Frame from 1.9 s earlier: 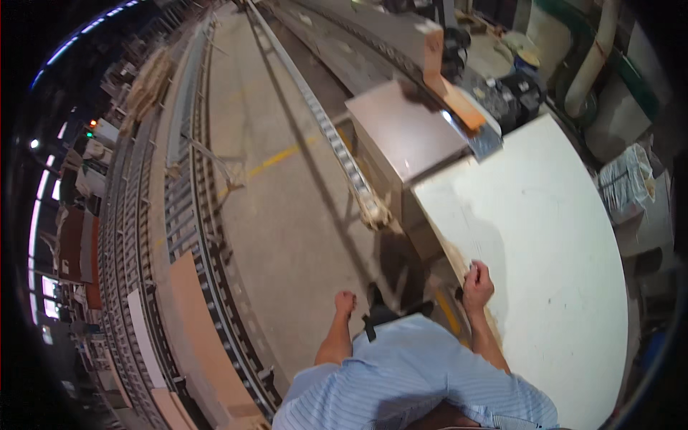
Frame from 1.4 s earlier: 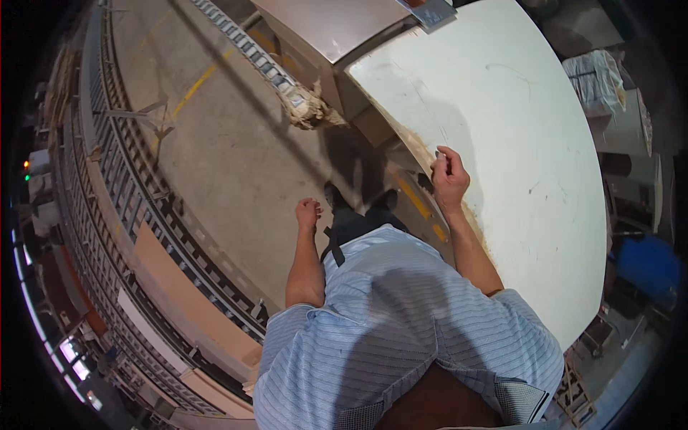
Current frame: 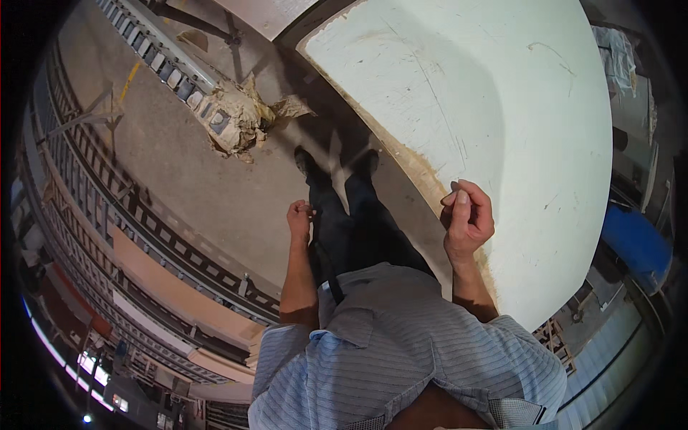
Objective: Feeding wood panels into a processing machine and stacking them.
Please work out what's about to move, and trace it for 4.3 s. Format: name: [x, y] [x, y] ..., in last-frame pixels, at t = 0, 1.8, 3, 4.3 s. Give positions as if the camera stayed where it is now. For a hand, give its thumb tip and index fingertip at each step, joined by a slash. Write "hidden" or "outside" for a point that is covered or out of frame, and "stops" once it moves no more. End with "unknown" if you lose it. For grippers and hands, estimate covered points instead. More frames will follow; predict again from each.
left hand: [305, 203]/[306, 201] [305, 207]/[305, 205] [293, 188]/[289, 183] [268, 190]/[267, 186]
right hand: [462, 194]/[461, 182] [463, 194]/[461, 182] [454, 175]/[452, 162] [437, 164]/[434, 154]

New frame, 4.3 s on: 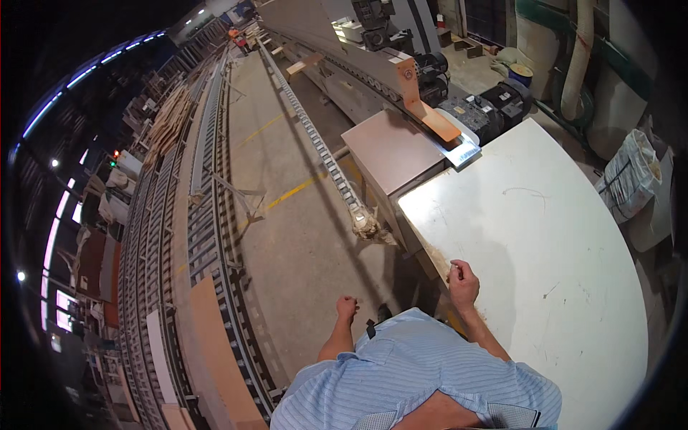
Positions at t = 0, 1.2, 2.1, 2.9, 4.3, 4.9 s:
tan wood panel with label: [302, 64] [302, 64] [302, 64] [302, 64] [397, 135] [498, 220]
left hand: [354, 298]/[354, 297] [356, 297]/[357, 297] [360, 298]/[361, 298] [359, 305]/[359, 307] [393, 150]/[381, 135] [455, 268]/[458, 240]
right hand: [454, 267]/[454, 263] [442, 261]/[442, 257] outside outside [441, 193]/[453, 196] [502, 261]/[512, 259]

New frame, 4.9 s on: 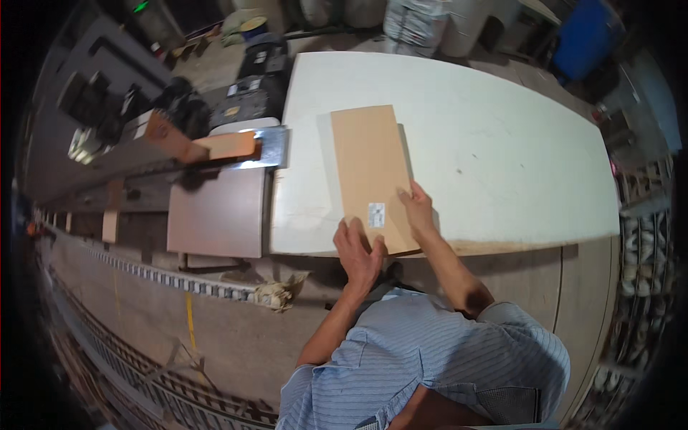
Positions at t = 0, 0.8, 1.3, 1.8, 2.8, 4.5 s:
tan wood panel with label: [373, 174] [491, 182] [499, 187] [499, 187] [499, 187] hidden
tan wood panel with label: [112, 218] [112, 218] [112, 218] [187, 197] [427, 164] [495, 185]
left hand: [374, 237]/[351, 218] [450, 247]/[451, 223] [243, 240]/[222, 238] [182, 218]/[163, 220] [415, 222]/[397, 200] [410, 225]/[400, 203]
right hand: [399, 188]/[402, 176] [493, 201]/[511, 192] [416, 189]/[420, 177] [305, 211]/[308, 196] [440, 190]/[452, 183] [517, 202]/[529, 199]

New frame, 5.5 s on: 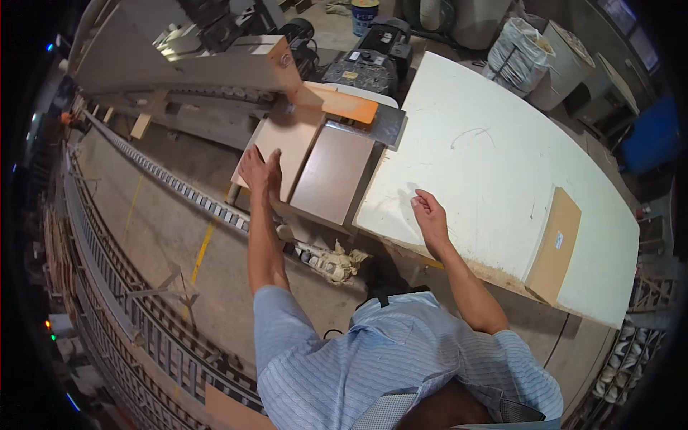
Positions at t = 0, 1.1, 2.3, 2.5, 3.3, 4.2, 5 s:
tan wood panel with label: [282, 145] [572, 248] [553, 246] [556, 248] [556, 243] [556, 243] hidden
tan wood panel with label: [143, 124] [143, 124] [143, 124] [143, 124] [143, 124] [447, 201] [588, 258]
left hand: [278, 153]/[255, 146] [531, 282]/[538, 265] [553, 231]/[551, 215] [555, 235]/[556, 218] [364, 171]/[343, 156] [419, 229]/[404, 213] [537, 276]/[543, 258]
right hand: [415, 202]/[417, 193] [561, 255]/[561, 253] [559, 252]/[560, 247] [562, 255]/[564, 249] [569, 250]/[576, 251] [444, 207]/[453, 195] [555, 254]/[561, 252]

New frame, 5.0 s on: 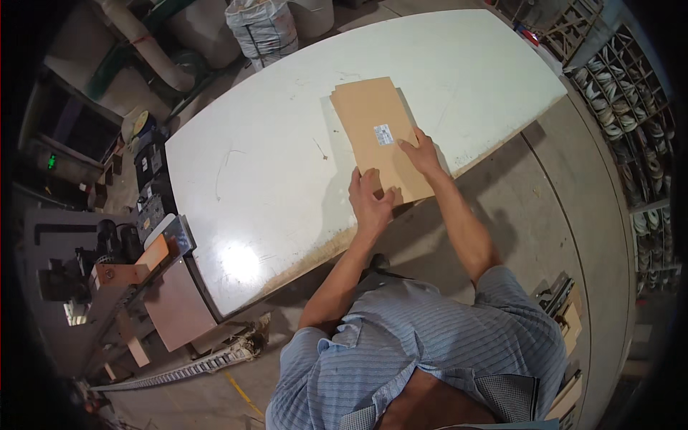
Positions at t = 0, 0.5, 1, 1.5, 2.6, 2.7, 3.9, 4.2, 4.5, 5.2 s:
tan wood panel with label: [134, 346] [134, 346] [134, 346] [163, 313] [242, 244] [249, 240] [383, 138] [379, 138] [379, 138] hidden
tan wood panel with label: hidden hidden [151, 331] [151, 331] [151, 331] [151, 331] [151, 331] [151, 331] [151, 331] [172, 313]
left hand: [388, 188]/[374, 171] [392, 198]/[376, 176] [238, 271]/[217, 271] [170, 317]/[159, 329] [257, 277]/[245, 277] [264, 272]/[250, 271] [380, 176]/[357, 158] [325, 214]/[297, 205] [189, 303]/[175, 314] [214, 295]/[195, 306]
right hand: [399, 141]/[407, 128] [403, 138]/[408, 123] [387, 132]/[398, 115] [257, 236]/[255, 228] [262, 246]/[274, 220] [270, 241]/[283, 214] [399, 136]/[403, 122] [420, 132]/[428, 116] [292, 228]/[288, 215] [222, 272]/[223, 258]

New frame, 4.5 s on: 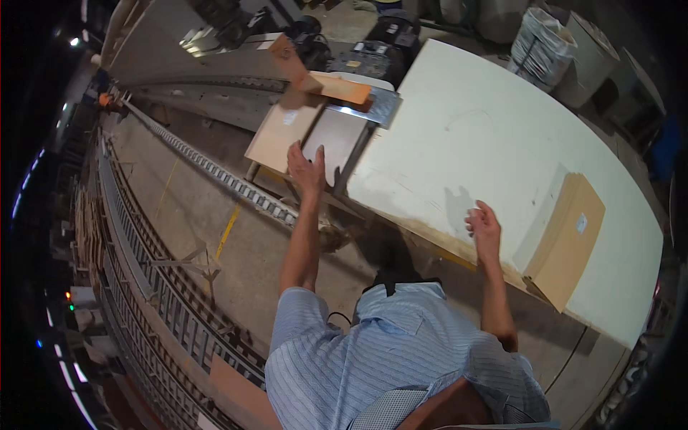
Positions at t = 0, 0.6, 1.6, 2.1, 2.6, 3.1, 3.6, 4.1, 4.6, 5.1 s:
tan wood panel with label: [283, 131] [341, 148] [602, 270] [596, 249] [583, 237] [567, 272] [557, 287] [562, 302] [558, 324] [538, 421]
left hand: [326, 149]/[303, 141] [357, 171]/[330, 158] [533, 283]/[542, 264] [546, 242]/[537, 219] [548, 253]/[539, 229] [538, 266]/[527, 237] [524, 277]/[506, 265] [530, 290]/[514, 275] [537, 295]/[521, 277] [523, 386]/[507, 363]
right hand: [477, 215]/[480, 203] [389, 169]/[396, 161] [566, 261]/[579, 259] [580, 264]/[578, 257] [568, 273]/[568, 263] [563, 269]/[562, 256] [562, 267]/[556, 256] [565, 275]/[552, 270] [568, 272]/[552, 267] [559, 351]/[540, 341]

